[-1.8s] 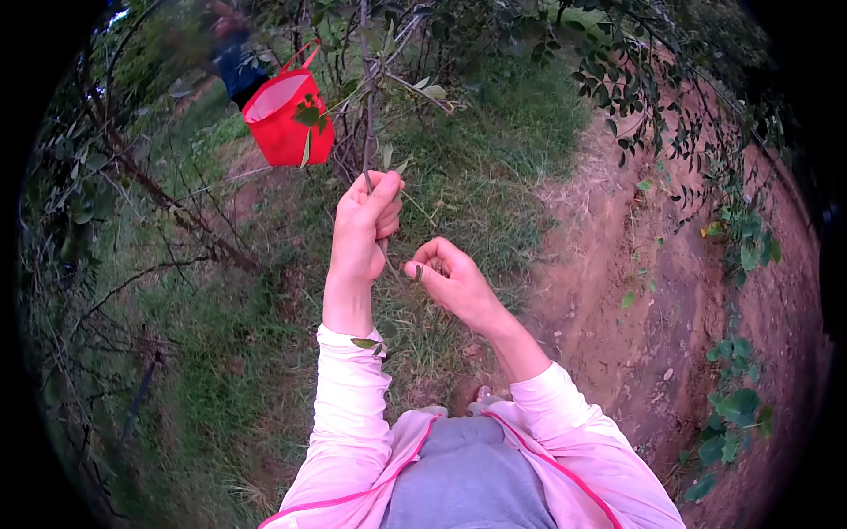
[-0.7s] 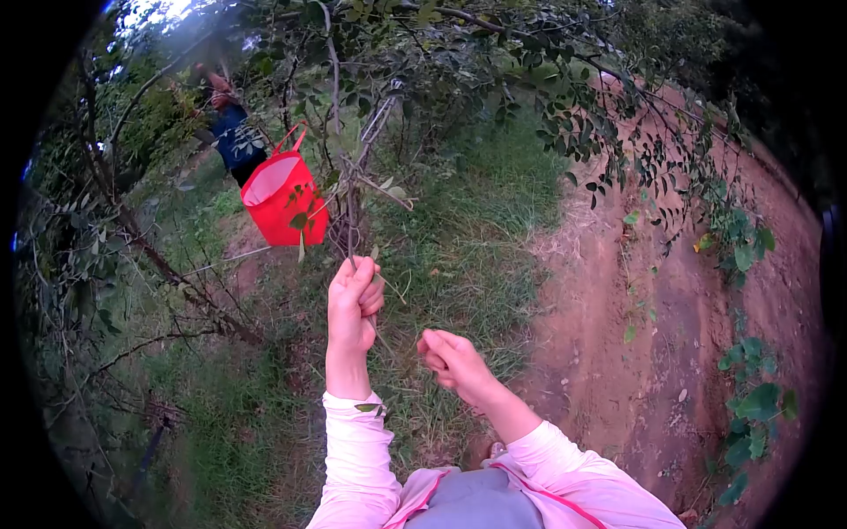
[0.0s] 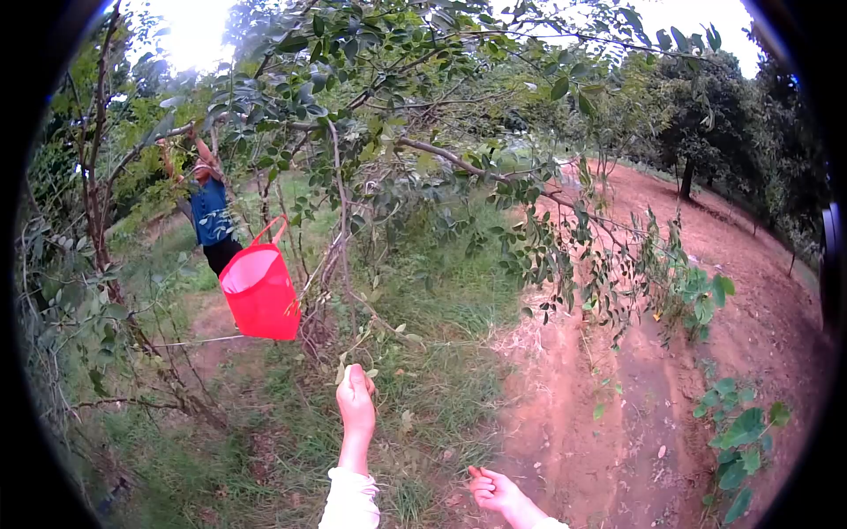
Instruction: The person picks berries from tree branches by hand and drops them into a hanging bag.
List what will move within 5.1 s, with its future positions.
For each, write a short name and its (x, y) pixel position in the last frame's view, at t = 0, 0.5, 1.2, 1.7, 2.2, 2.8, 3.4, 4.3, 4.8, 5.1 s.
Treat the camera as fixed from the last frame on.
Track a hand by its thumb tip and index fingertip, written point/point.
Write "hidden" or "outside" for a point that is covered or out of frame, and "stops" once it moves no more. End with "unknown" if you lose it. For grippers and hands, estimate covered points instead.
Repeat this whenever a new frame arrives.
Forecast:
long thin tree branch: (347, 271) (341, 262) (325, 247) (334, 257) (328, 253) (287, 336) hidden hidden hidden hidden
forked leafy branch with berries: hidden hidden (569, 28) (566, 59) (511, 196) (453, 331) (484, 363) (493, 384) (472, 376) (465, 372)
left hand: (354, 365)/(365, 385) (346, 381)/(355, 397) (343, 390)/(349, 404) (345, 392)/(349, 406) (327, 369)/(330, 377) (279, 439)/(280, 438) unknown
right hand: (481, 469)/(473, 469) (498, 482)/(484, 476) (678, 127)/(665, 129) (595, 103)/(596, 96) (551, 261)/(559, 258) (462, 384)/(466, 384) (477, 408)/(479, 407) (483, 422)/(483, 426) (466, 423)/(461, 415) (464, 428)/(464, 424)

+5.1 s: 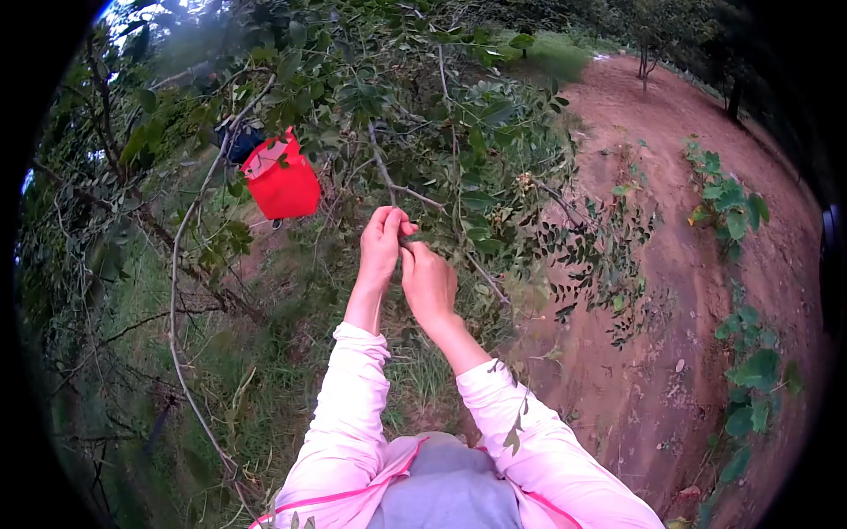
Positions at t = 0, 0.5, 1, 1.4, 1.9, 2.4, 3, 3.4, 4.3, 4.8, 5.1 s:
forked leafy branch with berries: (392, 188) (406, 159) (422, 166) (408, 171) (394, 178) (390, 172) (373, 185) (361, 179) (387, 186) (394, 195) (393, 184)
handful of small berries: hidden hidden (595, 315) (578, 309) (556, 302) (569, 311) (585, 323) (536, 318) (523, 322) (557, 355) (558, 323)
left hand: (397, 210)/(405, 217) (403, 183)/(412, 189) (413, 180)/(424, 185) (403, 187)/(413, 188) (387, 194)/(397, 191) (380, 194)/(389, 188) (385, 197)/(390, 190) (379, 196)/(393, 185) (392, 193)/(414, 180) (396, 190)/(410, 181) (393, 187)/(411, 179)
right hand: (406, 249)/(411, 248) (440, 368)/(427, 371) (586, 292)/(572, 296) (561, 241)/(542, 249) (536, 294)/(537, 288) (516, 282)/(525, 284) (577, 306)/(572, 318) (532, 293)/(522, 311) (518, 305)/(518, 319) (553, 339)/(541, 348) (560, 303)/(541, 315)

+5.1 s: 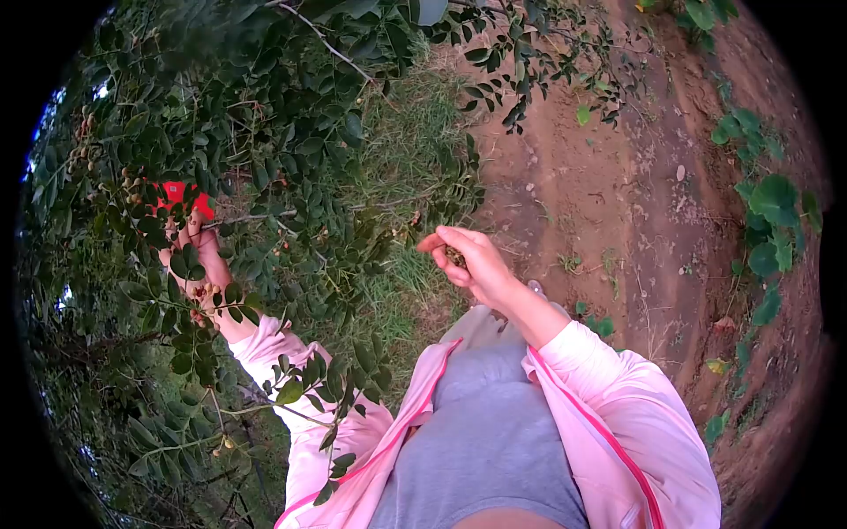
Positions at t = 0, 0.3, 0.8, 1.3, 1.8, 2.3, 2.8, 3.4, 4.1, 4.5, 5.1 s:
forked leafy branch with berries: (164, 231) (170, 234) (158, 241) (158, 239) (154, 240) (145, 239) (143, 242) (144, 240) (153, 244) (147, 249) (152, 229)
handful of small berries: (454, 257) (420, 262) (420, 249) (416, 246) (418, 251) (425, 260) (497, 304) (526, 222) (528, 223) (532, 240) (353, 251)
right hand: (445, 226)/(425, 252) (410, 218)/(388, 257) (414, 225)/(400, 236) (411, 216)/(397, 228) (409, 227)/(400, 234) (417, 236)/(409, 241) (487, 284)/(481, 288) (520, 194)/(505, 205) (523, 200)/(518, 204) (529, 203)/(518, 225) (318, 264)/(322, 254)

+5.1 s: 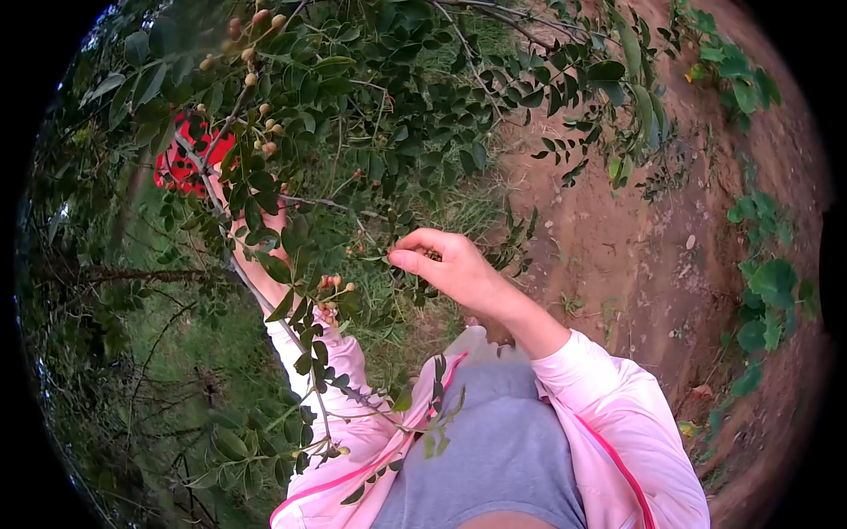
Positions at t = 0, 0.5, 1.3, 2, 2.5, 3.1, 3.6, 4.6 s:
handful of small berries: (430, 254) hidden hidden (376, 310) (381, 332) (518, 304) (425, 312) (467, 338)
right hand: (397, 258)/(395, 249) (439, 280)/(441, 275) (388, 295)/(364, 308) (332, 255)/(339, 329) (336, 269)/(345, 317) (498, 262)/(493, 304) (382, 253)/(377, 298) (421, 298)/(407, 320)

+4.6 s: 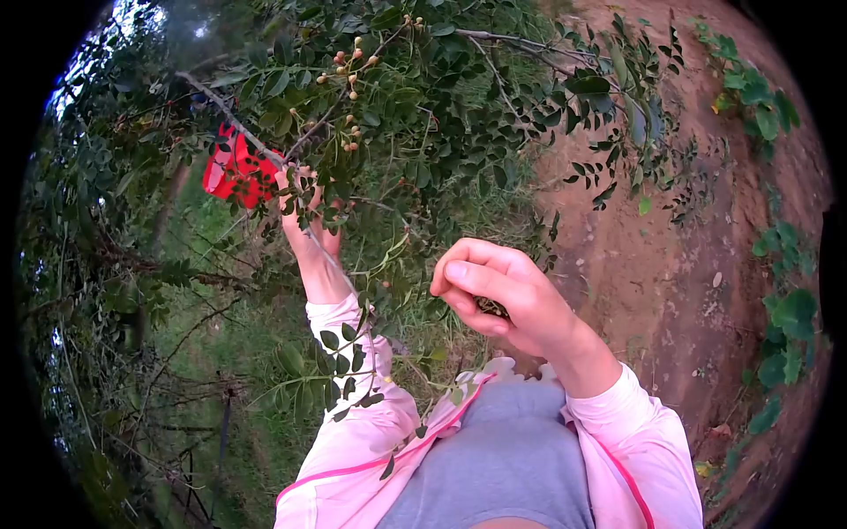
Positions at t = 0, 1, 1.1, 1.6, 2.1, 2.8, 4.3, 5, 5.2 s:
forked leafy branch with berries: (281, 163) (278, 171) (278, 169) (282, 169) (269, 172) (271, 182) stops
handful of small berries: (490, 305) (495, 284) (489, 281) (464, 267) (440, 254) hidden (481, 217) (454, 229) (448, 232)
right hand: (455, 266)/(441, 289) (478, 242)/(460, 267) (454, 232)/(439, 251) (408, 248)/(407, 238) (417, 251)/(423, 241) (431, 203)/(424, 215) (474, 188)/(470, 211) (419, 210)/(433, 209) (427, 206)/(439, 209)

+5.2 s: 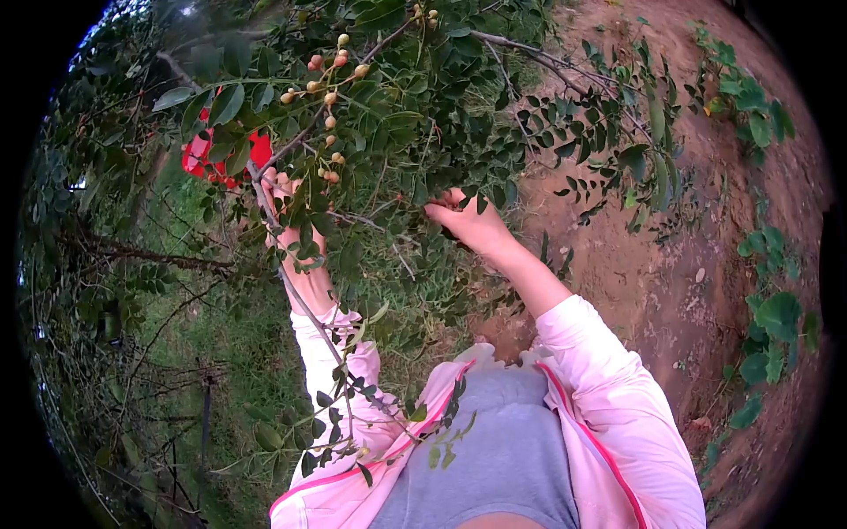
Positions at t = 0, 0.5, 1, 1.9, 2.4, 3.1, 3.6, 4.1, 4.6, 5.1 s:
forked leafy branch with berries: (257, 177) (261, 169) (252, 174) (254, 176) (257, 175) (261, 178) (266, 166) (250, 150) stops
handful of small berries: (449, 233) (533, 256) (513, 237) (486, 212) (500, 219) (525, 230) (483, 255) (386, 173) (373, 178) (481, 271)
right hand: (428, 204)/(439, 207) (521, 228)/(506, 230) (465, 203)/(474, 224) (467, 192)/(464, 207) (422, 234)/(441, 244) (506, 206)/(500, 217) (445, 200)/(430, 231) (360, 110)/(362, 164) (342, 118)/(320, 163) (458, 191)/(464, 246)

